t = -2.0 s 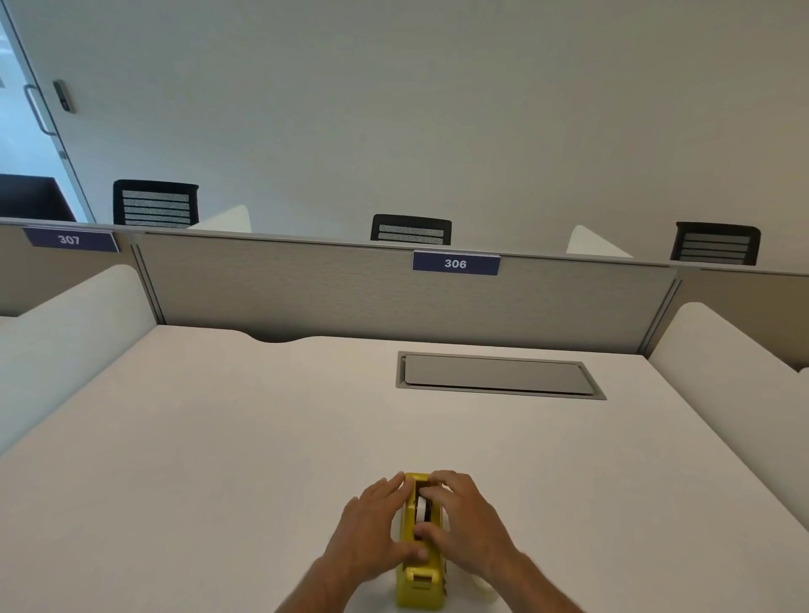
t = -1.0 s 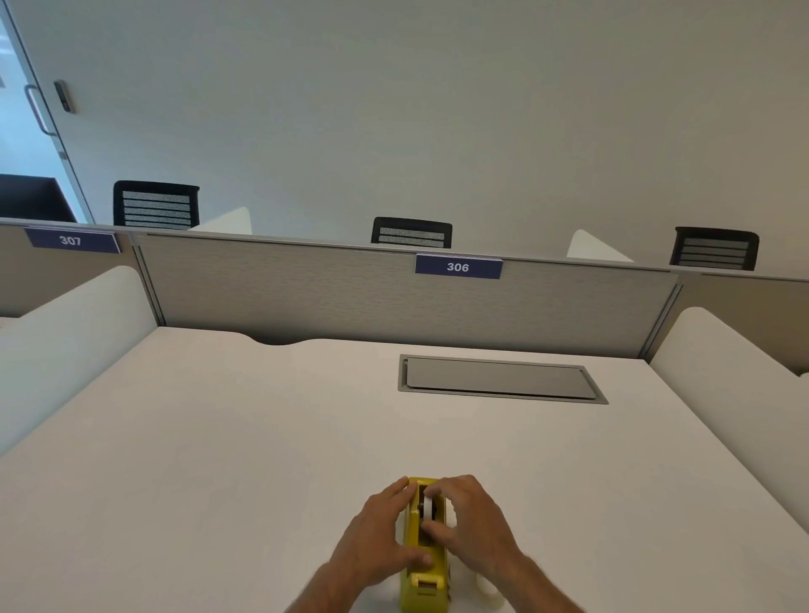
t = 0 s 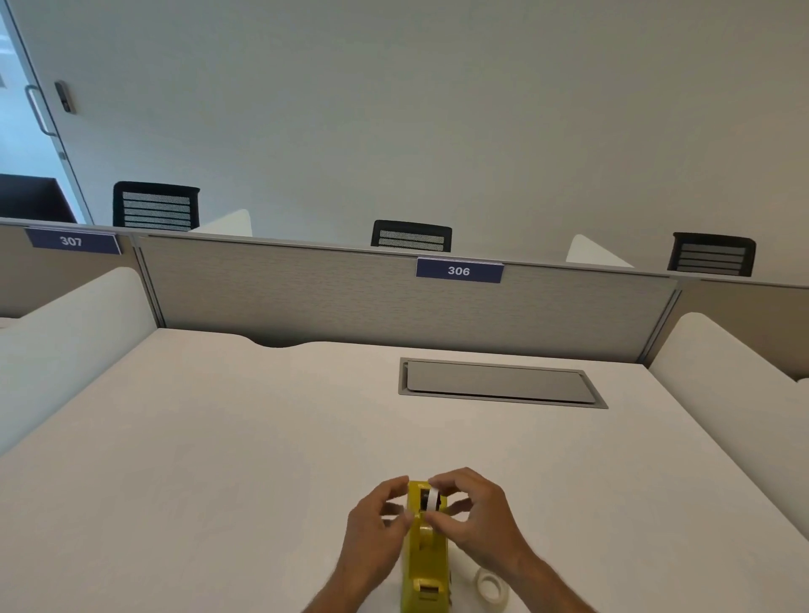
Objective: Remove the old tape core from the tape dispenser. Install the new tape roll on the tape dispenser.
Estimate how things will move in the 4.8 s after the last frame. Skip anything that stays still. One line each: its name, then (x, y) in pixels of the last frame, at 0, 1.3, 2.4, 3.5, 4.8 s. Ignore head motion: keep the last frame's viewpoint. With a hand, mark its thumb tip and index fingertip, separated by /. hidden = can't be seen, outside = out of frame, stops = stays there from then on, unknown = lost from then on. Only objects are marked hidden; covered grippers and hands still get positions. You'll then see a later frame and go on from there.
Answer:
empty white tape core: (432, 499) (432, 522) (480, 529) (482, 534) hidden
black tape spindle: (429, 501) (435, 522) (428, 515) (426, 515) (442, 514)
new roll of clear tape: (490, 589) (490, 589) (490, 589) (478, 574) (452, 514)
left hand: (414, 508)/(411, 480) (428, 519)/(442, 515) (426, 518)/(423, 498) (423, 517)/(418, 496) (439, 520)/(440, 498)
right hand: (424, 515)/(427, 487) (423, 537)/(425, 516) (481, 528)/(484, 531) (459, 594)/(463, 553) (442, 543)/(445, 502)

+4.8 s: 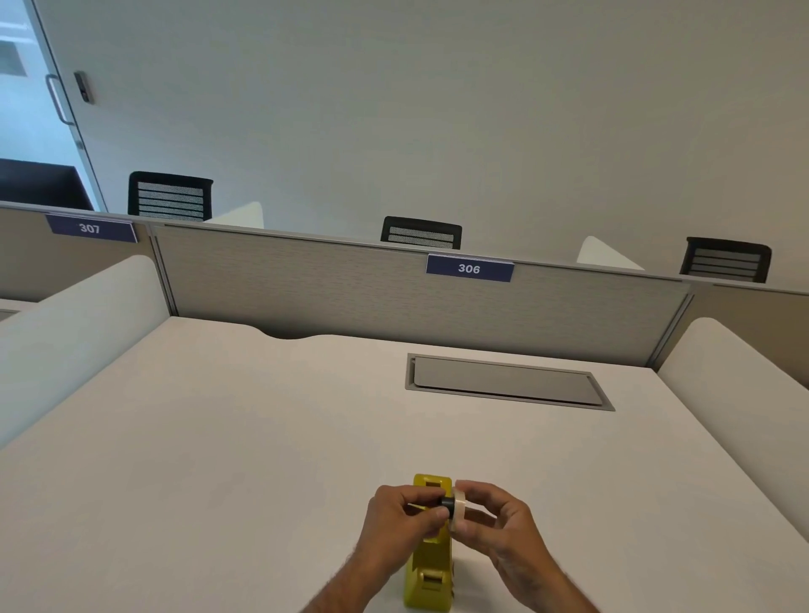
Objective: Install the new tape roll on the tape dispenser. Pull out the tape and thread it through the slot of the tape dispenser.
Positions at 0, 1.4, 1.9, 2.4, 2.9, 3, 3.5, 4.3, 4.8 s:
black tape spindle: (447, 507) (436, 508) (432, 508) (432, 514) (433, 517) (433, 518) hidden hidden hidden
new roll of clear tape: (458, 507) (440, 507) (434, 505) (432, 512) stops
left hand: (444, 513)/(445, 491) (435, 537)/(416, 479) (442, 558)/(416, 477) (440, 561)/(419, 477) (439, 553)/(418, 477) (438, 546)/(420, 476) (439, 524)/(434, 486) (441, 532)/(431, 496) (445, 524)/(437, 488)
right hand: (447, 534)/(451, 495) (428, 536)/(432, 491) (424, 527)/(427, 481) (423, 531)/(424, 481) (427, 532)/(426, 483) (427, 529)/(425, 486) (428, 518)/(422, 498) (430, 511)/(423, 500) (430, 507)/(425, 502)

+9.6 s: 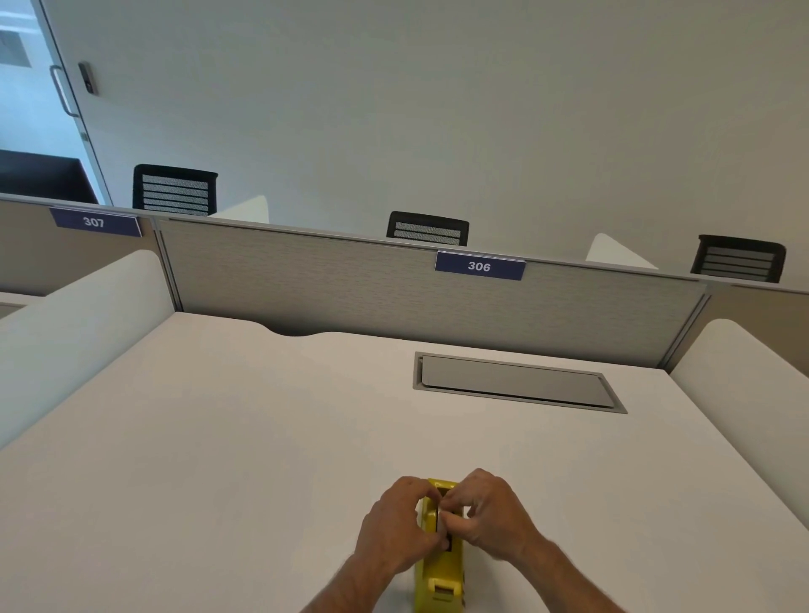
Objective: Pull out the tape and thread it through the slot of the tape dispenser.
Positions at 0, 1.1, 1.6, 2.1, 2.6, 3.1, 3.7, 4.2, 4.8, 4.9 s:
left hand: (456, 543)/(442, 499) (458, 547)/(443, 503) (458, 546)/(442, 502) (456, 546)/(442, 503) (451, 542)/(440, 500) (455, 540)/(442, 495) (452, 545)/(438, 487) (444, 560)/(436, 482) (446, 563)/(432, 485) (448, 566)/(433, 486)
right hand: (440, 513)/(433, 510) (440, 510)/(432, 501) (439, 509)/(434, 505) (438, 512)/(433, 505) (433, 506)/(437, 497) (438, 498)/(440, 494) (441, 532)/(446, 523) (439, 535)/(449, 535) (432, 565)/(445, 570) (432, 564)/(447, 575)

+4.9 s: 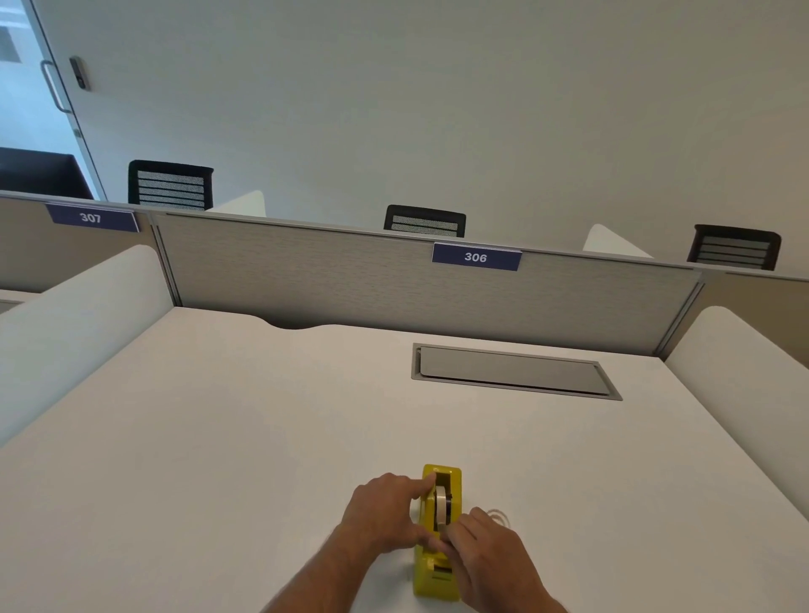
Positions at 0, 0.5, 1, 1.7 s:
right hand: (431, 544)/(445, 555) (438, 561)/(450, 571) (440, 567)/(444, 569) (443, 560)/(447, 577)

